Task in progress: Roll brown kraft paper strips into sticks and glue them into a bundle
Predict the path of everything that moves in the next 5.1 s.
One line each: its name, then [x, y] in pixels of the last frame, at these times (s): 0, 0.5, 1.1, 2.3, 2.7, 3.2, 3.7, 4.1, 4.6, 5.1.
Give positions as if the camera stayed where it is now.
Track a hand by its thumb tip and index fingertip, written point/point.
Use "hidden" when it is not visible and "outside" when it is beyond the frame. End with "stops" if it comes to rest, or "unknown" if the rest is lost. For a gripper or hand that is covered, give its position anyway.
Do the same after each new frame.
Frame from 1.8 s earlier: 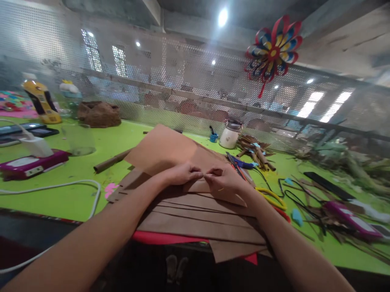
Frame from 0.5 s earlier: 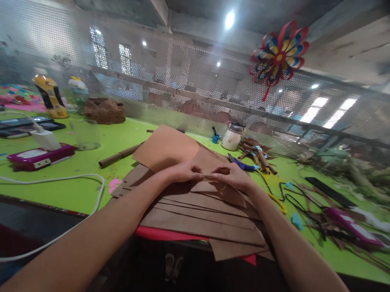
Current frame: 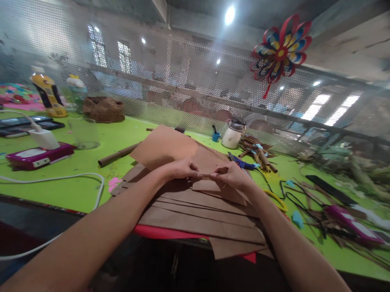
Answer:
left hand: [205, 177]/[196, 182] [205, 175]/[199, 177] [205, 173]/[204, 173] [201, 177]/[197, 176] [203, 178]/[203, 177] [200, 178]/[201, 179] [196, 177]/[196, 180] [195, 176]/[196, 179] [206, 171]/[196, 179] [207, 178]/[195, 182]
right hand: [212, 177]/[213, 180] [216, 176]/[218, 179] [215, 176]/[208, 170] [211, 181]/[209, 184] [212, 181]/[210, 184] [211, 185]/[211, 185] [214, 185]/[214, 184] [214, 185]/[214, 185] [212, 180]/[212, 178] [212, 178]/[212, 177]

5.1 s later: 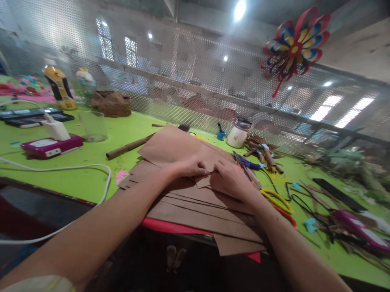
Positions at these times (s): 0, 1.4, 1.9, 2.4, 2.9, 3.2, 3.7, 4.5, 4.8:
small folded brown kraft paper strip: [207, 178] [209, 179] [212, 179] [214, 177] [216, 175] [219, 170] [218, 170] [211, 180] [210, 179]
left hand: [212, 175]/[200, 179] [212, 175]/[205, 178] [210, 176]/[204, 179] [210, 176]/[203, 178] [211, 173]/[203, 177] [211, 170]/[207, 174] [213, 175]/[212, 180] [212, 167]/[211, 171] [208, 175]/[207, 176]
right hand: [217, 175]/[217, 175] [215, 173]/[216, 177] [219, 173]/[218, 177] [222, 171]/[225, 177] [223, 168]/[226, 172] [229, 163]/[224, 162] [222, 176]/[214, 169] [215, 177]/[217, 182] [214, 178]/[213, 181]

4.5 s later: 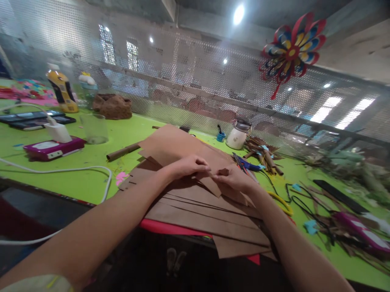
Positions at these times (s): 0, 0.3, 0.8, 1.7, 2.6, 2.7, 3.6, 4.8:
small folded brown kraft paper strip: [210, 182] [209, 180] [209, 179] [209, 179] [206, 177] [206, 177] [210, 175] [214, 175]
left hand: [211, 168]/[210, 173] [208, 176]/[207, 177] [204, 176]/[206, 178] [199, 175]/[199, 178] [212, 171]/[203, 179] [213, 172]/[200, 179] [211, 172]/[207, 177] [214, 170]/[209, 176]
right hand: [214, 178]/[216, 184] [214, 180]/[213, 183] [216, 180]/[212, 182] [217, 183]/[219, 184] [213, 177]/[216, 176] [210, 180]/[216, 177] [223, 174]/[215, 170] [219, 171]/[220, 176]

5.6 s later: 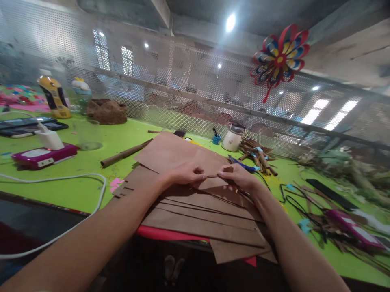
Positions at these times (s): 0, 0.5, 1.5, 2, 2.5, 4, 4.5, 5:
small folded brown kraft paper strip: [212, 180] [215, 170] [208, 184] [204, 181] [205, 183] [202, 179] [203, 180] [208, 178]
left hand: [209, 178]/[200, 184] [207, 171]/[205, 175] [207, 177]/[206, 180] [198, 178]/[197, 180] [200, 180]/[200, 183] [207, 173]/[204, 180] [208, 177]/[198, 182] [209, 176]/[204, 181]
right hand: [219, 175]/[221, 180] [225, 165]/[222, 164] [210, 182]/[213, 187] [213, 184]/[211, 189] [212, 185]/[210, 188] [214, 180]/[213, 180] [213, 176]/[210, 176] [213, 174]/[214, 178]

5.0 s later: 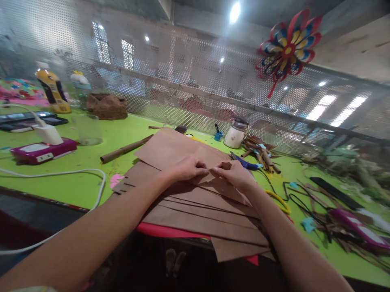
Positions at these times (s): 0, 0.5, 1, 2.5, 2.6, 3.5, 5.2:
left hand: [210, 173]/[205, 178] [208, 172]/[201, 177] [207, 170]/[200, 172] [209, 161]/[212, 165] unknown
right hand: [215, 171]/[215, 175] [219, 167]/[222, 174] [223, 163]/[224, 169] [214, 176]/[212, 178] [213, 178]/[211, 183] [213, 181]/[211, 185] [215, 179]/[215, 180]

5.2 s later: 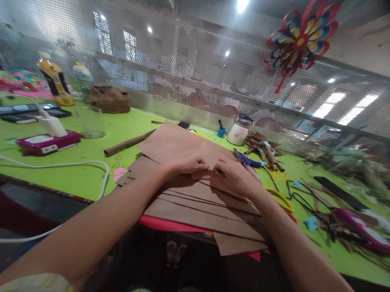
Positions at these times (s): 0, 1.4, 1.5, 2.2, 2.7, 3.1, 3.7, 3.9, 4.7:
small folded brown kraft paper strip: [208, 173] [215, 170] [215, 170] [219, 164] [211, 169] stops
right hand: [217, 175]/[217, 176] [221, 166]/[225, 173] [222, 166]/[225, 173] [222, 167]/[216, 166] [216, 172]/[219, 178] [218, 178]/[216, 181] [218, 179]/[217, 181] [218, 180]/[220, 182] [218, 179]/[221, 181]

